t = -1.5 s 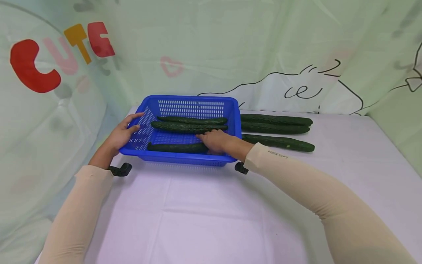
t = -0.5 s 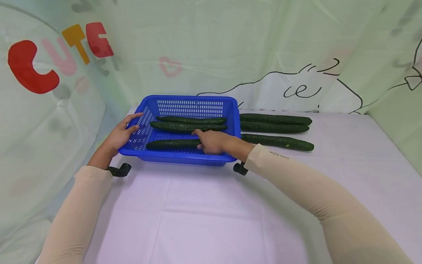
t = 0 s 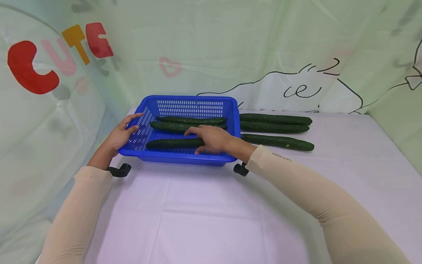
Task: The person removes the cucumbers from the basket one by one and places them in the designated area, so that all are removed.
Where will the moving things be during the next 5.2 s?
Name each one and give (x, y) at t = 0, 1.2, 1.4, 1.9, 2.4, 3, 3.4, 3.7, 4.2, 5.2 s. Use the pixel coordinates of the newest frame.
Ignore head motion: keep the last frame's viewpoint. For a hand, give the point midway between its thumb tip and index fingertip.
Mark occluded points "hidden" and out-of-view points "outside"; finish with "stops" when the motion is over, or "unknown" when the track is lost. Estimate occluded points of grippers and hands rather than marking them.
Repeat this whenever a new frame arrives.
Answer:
dark green cucumber: (186, 143) (188, 131) (190, 130) (191, 121) (213, 117) (270, 127) (289, 132) (284, 143) (276, 147) (270, 145)
right hand: (199, 144) (206, 128) (210, 126) (216, 117) (240, 115) (303, 131) (326, 141) (316, 148) (300, 150) (296, 149)

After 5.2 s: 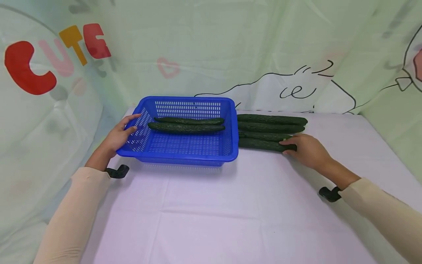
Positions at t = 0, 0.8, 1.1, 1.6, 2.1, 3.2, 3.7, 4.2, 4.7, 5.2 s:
dark green cucumber: (267, 144) (266, 141) (267, 141) (269, 142) (279, 143) stops
right hand: (292, 149) (291, 143) (291, 142) (289, 141) (262, 128) (215, 127) (216, 129) (214, 129) (214, 124) (210, 122)

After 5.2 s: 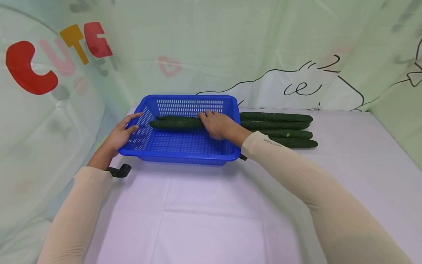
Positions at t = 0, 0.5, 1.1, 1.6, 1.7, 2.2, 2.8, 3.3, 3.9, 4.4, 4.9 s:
thick dark green cucumber: (188, 124) (188, 126) (188, 125) (190, 123) (190, 122) (196, 113) (204, 111) (233, 114) (285, 125) (301, 140) (286, 152)
right hand: (212, 121) (207, 126) (202, 128) (204, 122) (205, 119) (213, 110) (224, 106) (258, 111) (314, 124) (327, 139) (302, 150)

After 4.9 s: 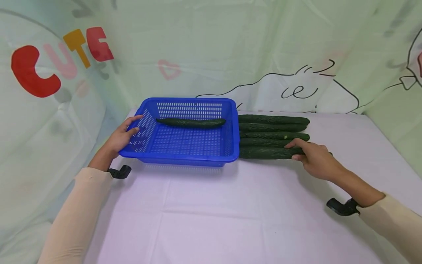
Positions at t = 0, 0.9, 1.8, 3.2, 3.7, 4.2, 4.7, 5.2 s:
thick dark green cucumber: (284, 153) (277, 150) (277, 152) (305, 155) stops
right hand: (299, 152) (295, 150) (296, 152) (239, 125) (220, 127) (218, 124) (216, 129) (216, 130)

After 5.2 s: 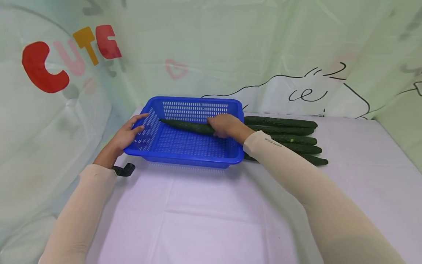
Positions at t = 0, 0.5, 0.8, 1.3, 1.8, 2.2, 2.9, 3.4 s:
tapered dark green cucumber: (196, 128) (197, 126) (197, 126) (198, 123) (198, 120) (198, 120) (200, 109) (210, 103)
right hand: (221, 130) (216, 125) (215, 126) (216, 121) (214, 119) (216, 115) (222, 106) (241, 103)

